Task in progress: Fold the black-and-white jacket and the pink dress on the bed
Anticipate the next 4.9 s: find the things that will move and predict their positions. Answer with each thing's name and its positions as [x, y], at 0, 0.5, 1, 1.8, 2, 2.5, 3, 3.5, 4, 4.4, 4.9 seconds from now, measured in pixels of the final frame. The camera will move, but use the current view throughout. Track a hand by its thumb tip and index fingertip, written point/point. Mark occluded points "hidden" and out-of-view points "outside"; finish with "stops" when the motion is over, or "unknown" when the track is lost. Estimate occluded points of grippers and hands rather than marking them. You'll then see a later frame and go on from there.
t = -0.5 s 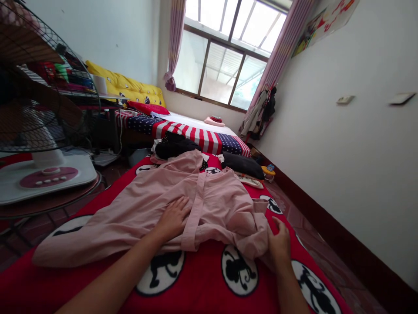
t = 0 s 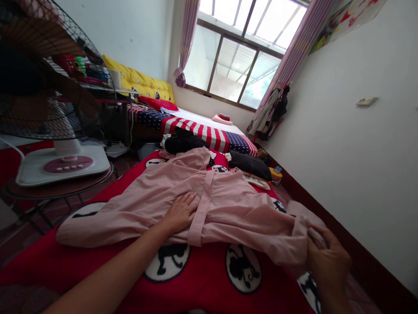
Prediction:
pink dress: [204, 205] [205, 204] [203, 202] [201, 204] [205, 205] [205, 204] [207, 208] [206, 222] [206, 210] [210, 211] [208, 217]
left hand: [197, 214]/[202, 206] [198, 215]/[203, 215] [197, 219]/[198, 221] [197, 219]/[196, 222] [198, 220]/[198, 222] [197, 219]/[199, 220] [172, 230]/[171, 231] [192, 209]/[196, 204] [190, 205]/[195, 203] [200, 180]/[207, 181] [175, 199]/[166, 201]
right hand: [298, 233]/[301, 227] [249, 207]/[256, 198] [228, 209]/[220, 204] [211, 208]/[213, 206] [267, 189]/[268, 190] [222, 233]/[221, 219] [232, 235]/[230, 231] [224, 215]/[224, 220] [224, 198]/[223, 197] [224, 206]/[219, 211] [225, 212]/[222, 205]

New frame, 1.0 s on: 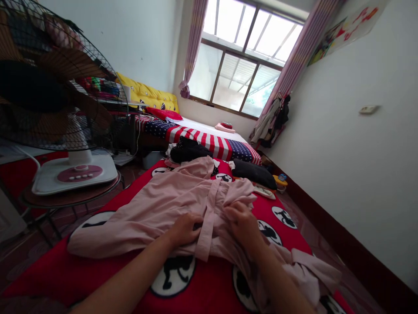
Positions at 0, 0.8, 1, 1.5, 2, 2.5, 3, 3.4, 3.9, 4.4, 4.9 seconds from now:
pink dress: [209, 212] [207, 214] [210, 214] [211, 214] [213, 218] [212, 233] [212, 220] [215, 221] [214, 228] stops
left hand: [203, 230]/[203, 231] [202, 229]/[202, 233] [203, 230]/[203, 233] [202, 230]/[204, 231] [178, 241]/[177, 242] [198, 219]/[202, 214] [195, 214]/[201, 212] [205, 189]/[211, 190] [180, 208]/[172, 210] [190, 184]/[185, 176] [179, 193]/[172, 190]
right hand: [234, 220]/[226, 214] [216, 218]/[218, 216] [273, 200]/[274, 200] [228, 245]/[227, 231] [239, 247]/[236, 243] [230, 226]/[230, 232] [229, 208]/[228, 206] [229, 217]/[225, 222] [231, 222]/[228, 216] stops

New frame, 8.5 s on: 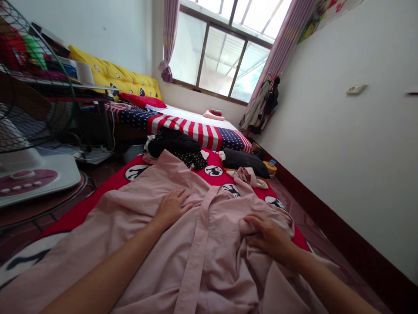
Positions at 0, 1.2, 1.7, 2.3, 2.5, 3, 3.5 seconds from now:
pink dress: [199, 235] [207, 244] [208, 233] [207, 213] [209, 217] [204, 224] [203, 231]
left hand: [191, 204]/[191, 195] [193, 204]/[191, 197] [200, 185]/[203, 186] [199, 161]/[199, 164] [203, 165]/[204, 166] [207, 194]/[207, 185] [168, 239]/[177, 219]
right hand: [251, 235]/[244, 221] [267, 280]/[273, 284] [236, 207]/[235, 206] [235, 182]/[237, 183] [234, 187]/[236, 190] [234, 192]/[234, 190] [239, 276]/[233, 254]

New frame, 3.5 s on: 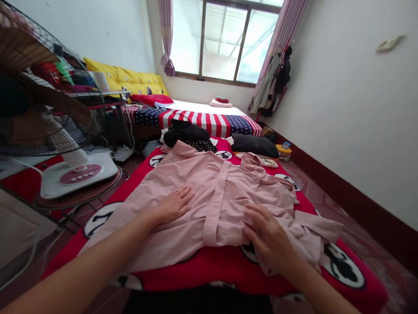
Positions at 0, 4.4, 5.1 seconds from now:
left hand: [190, 206]/[195, 193] [157, 177]/[155, 166] [132, 200]/[136, 193]

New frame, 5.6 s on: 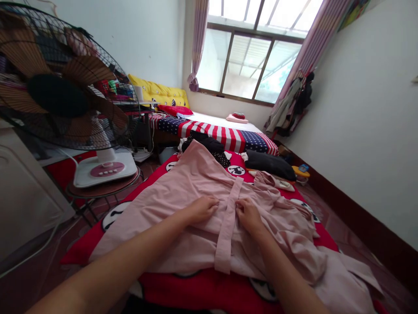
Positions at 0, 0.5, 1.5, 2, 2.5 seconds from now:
left hand: [218, 208]/[222, 209] [227, 191]/[229, 193] [233, 170]/[234, 169] [231, 183]/[234, 181] [212, 211]/[213, 196]
right hand: [239, 209]/[234, 203] [244, 193]/[240, 191] [247, 180]/[245, 182] [241, 184]/[239, 182] [241, 222]/[243, 208]

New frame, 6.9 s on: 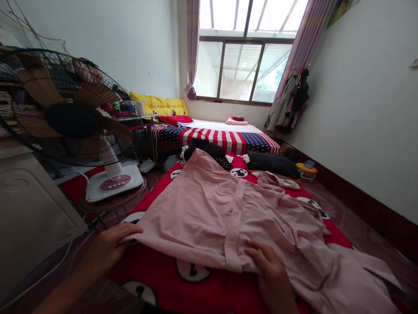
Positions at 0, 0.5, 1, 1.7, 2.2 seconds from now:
pink dress: [235, 218] [240, 207] [239, 204] stops
left hand: [133, 237]/[142, 232] [155, 195]/[155, 192] [170, 193]/[167, 190] [203, 218]/[205, 206] [227, 210]/[232, 205]
right hand: [262, 266]/[246, 252] [267, 229]/[266, 229] [261, 224]/[267, 231] [223, 234]/[219, 217] [229, 226]/[224, 224]

